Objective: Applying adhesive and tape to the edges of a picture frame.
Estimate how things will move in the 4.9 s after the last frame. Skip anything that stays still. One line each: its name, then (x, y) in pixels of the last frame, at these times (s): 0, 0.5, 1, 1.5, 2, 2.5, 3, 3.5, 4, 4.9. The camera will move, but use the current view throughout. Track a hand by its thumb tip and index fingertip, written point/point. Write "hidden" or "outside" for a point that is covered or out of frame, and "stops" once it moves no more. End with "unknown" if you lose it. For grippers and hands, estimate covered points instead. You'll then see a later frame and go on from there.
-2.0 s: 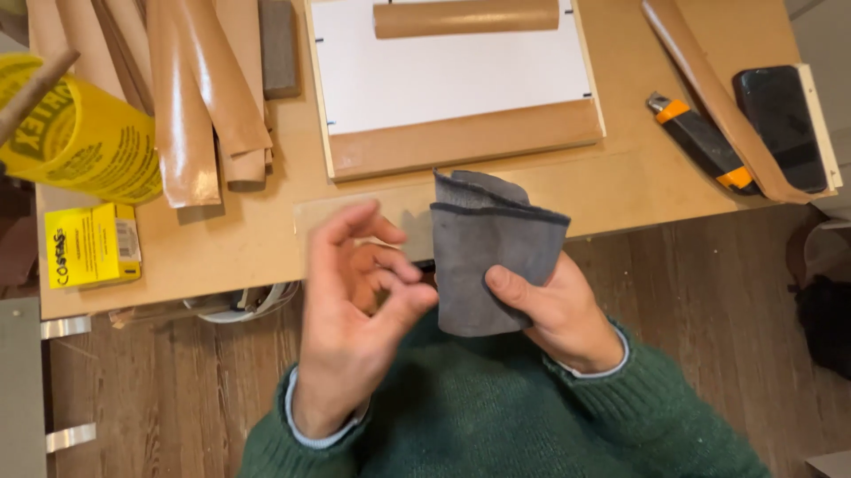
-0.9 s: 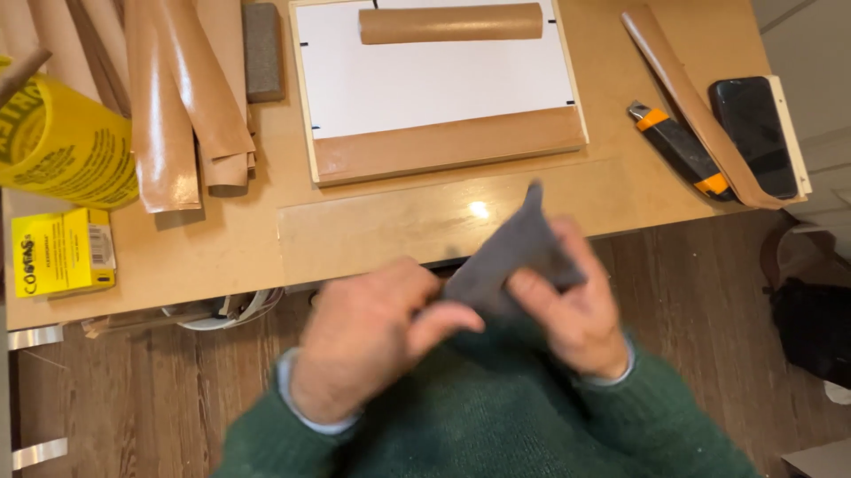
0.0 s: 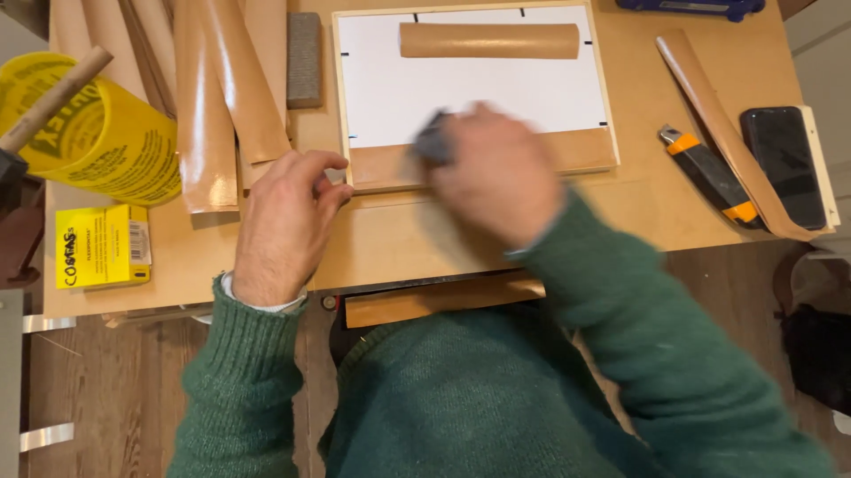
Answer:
gray cloth: (433, 141) (590, 124) (388, 150) (396, 195) (441, 188) (444, 178) (433, 175) (431, 165) (488, 230) (623, 281)
left hand: (350, 191)/(336, 164) (349, 190)/(338, 167) (343, 197)/(331, 158) (341, 195)/(314, 160) (345, 201)/(326, 186) (331, 210)/(341, 191) (342, 214)/(339, 198) (345, 215)/(342, 197) (366, 207)/(345, 185) (370, 199)/(347, 182)
right hand: (454, 165)/(461, 150) (590, 154)/(609, 131) (410, 177)/(412, 143) (416, 217)/(412, 197) (391, 172)/(365, 156) (394, 162)/(362, 138) (382, 172)/(358, 162) (388, 162)/(354, 134) (448, 203)/(445, 159) (589, 239)/(613, 169)

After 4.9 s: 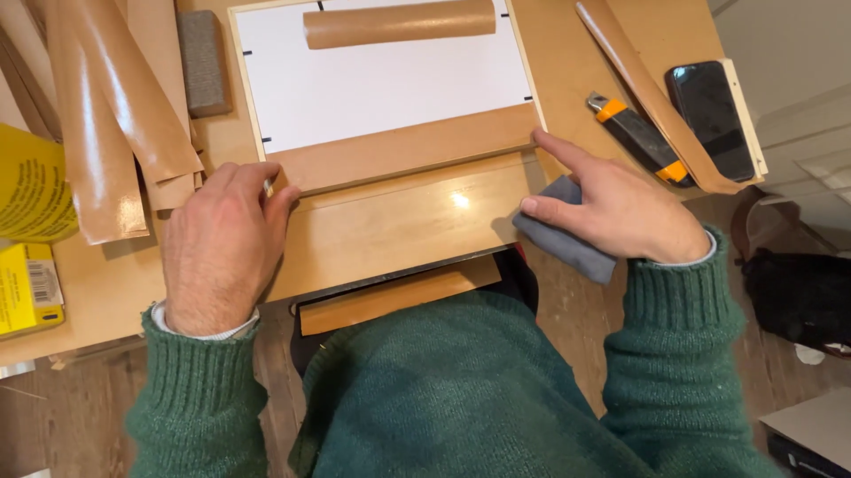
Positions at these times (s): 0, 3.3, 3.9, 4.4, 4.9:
gray cloth: (564, 236) hidden hidden (553, 71) (544, 69)
wooden picture frame: (386, 85) (394, 87) (339, 62) (339, 74) (344, 69)
short curled brown tape piece: (399, 23) (363, 129) (329, 113) stops
left hand: (292, 192)/(265, 178) (312, 195)/(342, 194) (299, 154)/(346, 174) (292, 157)/(337, 178) (300, 155)/(345, 176)
right hand: (523, 199)/(540, 125) outside unknown

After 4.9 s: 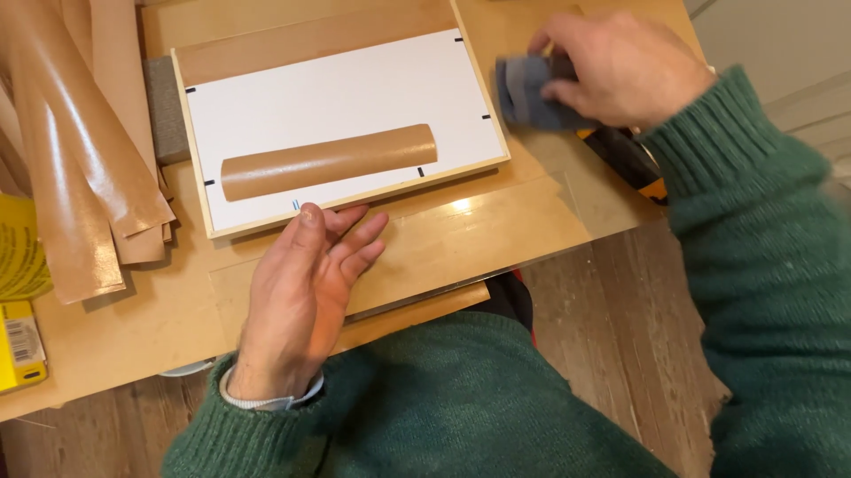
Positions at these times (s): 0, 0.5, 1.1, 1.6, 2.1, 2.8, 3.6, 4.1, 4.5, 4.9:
gray cloth: (539, 96) (537, 48) stops
long brown tape strip: hidden (644, 100) (644, 100) (644, 100) (651, 118) (717, 109) (283, 233) (368, 295) (380, 298) (379, 305)
left hand: (300, 209)/(346, 223) (305, 209)/(347, 222) (341, 232)/(375, 240) (372, 281)/(394, 288) (439, 298)/(458, 289) (439, 388)/(432, 372) (150, 435)/(256, 318) (289, 419)/(343, 379) (307, 428)/(318, 369) (366, 412)/(300, 355)
right hand: (556, 97)/(545, 46) (641, 40)/(675, 35) (689, 98)/(723, 69) (701, 216)/(721, 187) (690, 207)/(702, 217) (753, 234)/(751, 211) (391, 405)/(380, 352) (355, 333)/(347, 280) (370, 365)/(376, 286) (381, 350)/(387, 273)

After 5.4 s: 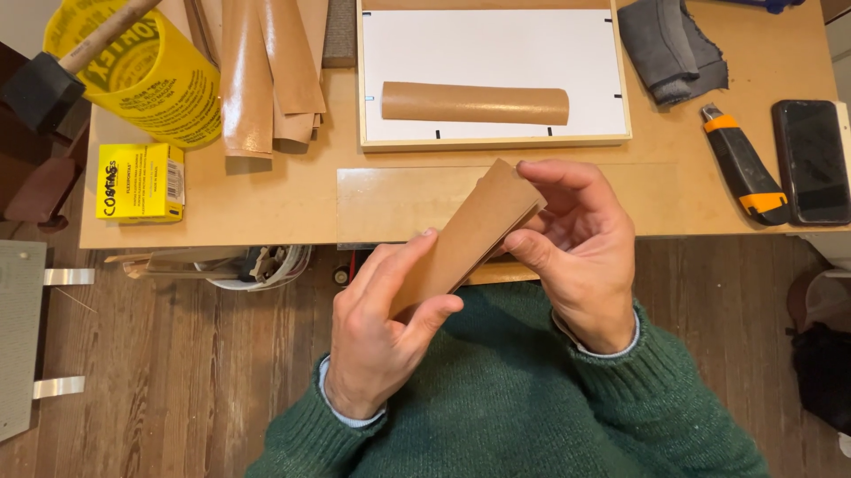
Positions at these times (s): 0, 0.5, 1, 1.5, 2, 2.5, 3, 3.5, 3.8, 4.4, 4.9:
long brown tape strip: (463, 239) (463, 239) (461, 239) (461, 243) (402, 244) (410, 231) (402, 231) (404, 231) (396, 231) (378, 233) (97, 337)
long brown tape strip: hidden hidden hidden hidden (485, 235) (487, 233) (483, 226) (489, 226) (484, 231) (487, 232) (505, 197)
long brown tape strip: hidden hidden hidden hidden hidden hidden hidden hidden hidden (447, 228) (294, 230)
left hand: (465, 302)/(427, 231) (463, 299)/(426, 233) (466, 299)/(423, 234) (460, 299)/(424, 236) (436, 293)/(389, 223) (468, 304)/(452, 232) (479, 304)/(449, 240) (477, 301)/(452, 246) (480, 303)/(447, 245) (427, 297)/(418, 289) outside
right hand: (511, 238)/(528, 169) (515, 229)/(527, 167) (515, 229)/(526, 168) (519, 233)/(522, 172) (528, 224)/(522, 191) (533, 246)/(513, 196) (520, 245)/(509, 195) (517, 235)/(510, 193) (514, 241)/(504, 212) (507, 225)/(496, 207) (614, 157)/(604, 161)

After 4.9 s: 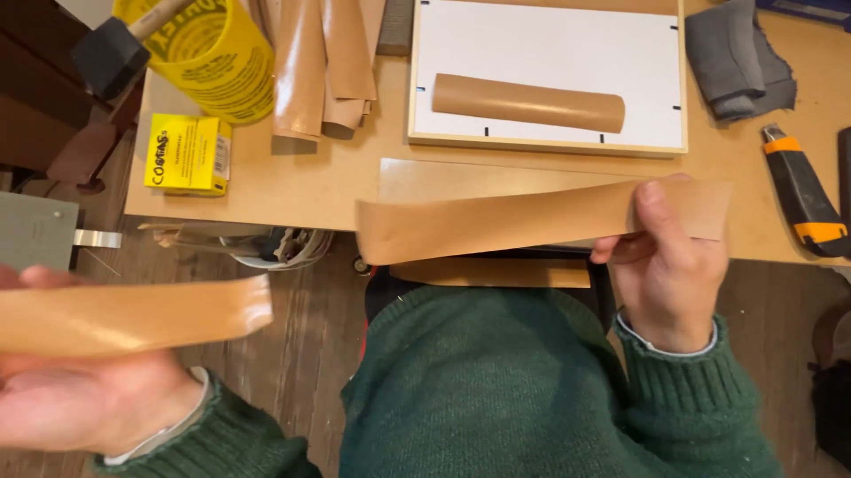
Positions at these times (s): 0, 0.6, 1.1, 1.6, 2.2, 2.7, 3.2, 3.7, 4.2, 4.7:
long brown tape strip: (113, 319) (148, 301) (270, 203) (212, 287) (245, 256) hidden hidden hidden hidden (403, 51)
long brown tape strip: (545, 219) (294, 28) (287, 31) (287, 31) hidden hidden hidden hidden hidden hidden
long brown tape strip: (317, 228) (49, 210) (349, 191) (507, 254) (332, 54) (330, 63) (328, 72) (326, 80) stops
long brown tape strip: (489, 274) (489, 274) (489, 274) (489, 274) (489, 274) (489, 274) (489, 274) (481, 286) (538, 290) (543, 232)
left hand: outside (36, 310)/(83, 295) (299, 265)/(292, 261) (53, 297)/(22, 292) (210, 273)/(154, 202) unknown
right hand: (659, 188)/(647, 189) (367, 114)/(344, 65) (337, 239)/(316, 210) (598, 230)/(579, 245) outside (688, 113)/(672, 116) (729, 285)/(715, 285) (578, 306)/(571, 290) (690, 297)/(692, 264) (687, 261)/(683, 251)

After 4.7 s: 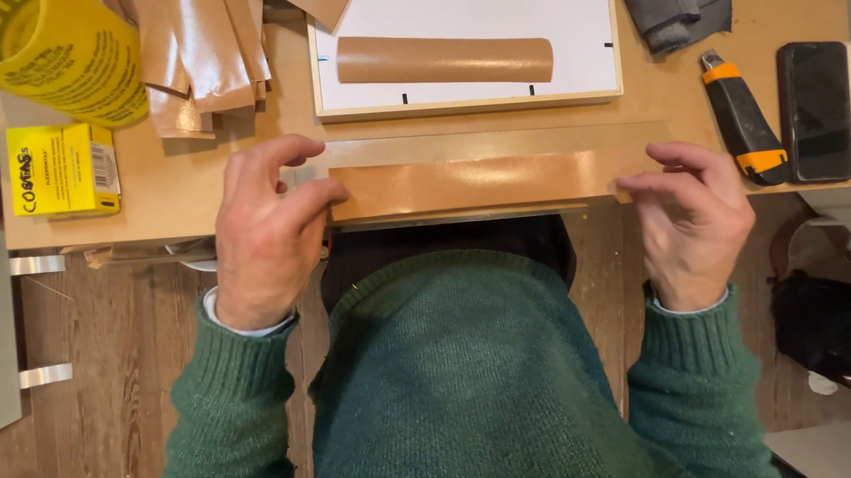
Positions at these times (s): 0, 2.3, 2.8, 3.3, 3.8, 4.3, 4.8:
long brown tape strip: (476, 183) (191, 182) (191, 182) (191, 182) (402, 162) (461, 172) (503, 179)
foam brush with wooden handle: hidden hidden hidden hidden (429, 120) (507, 169) (506, 151)
left hand: (321, 200)/(334, 191) (206, 174)/(190, 161) (199, 173)/(185, 153) (204, 177)/(191, 158) (326, 215)/(313, 180) (360, 225)/(349, 199) (319, 194)/(311, 185)

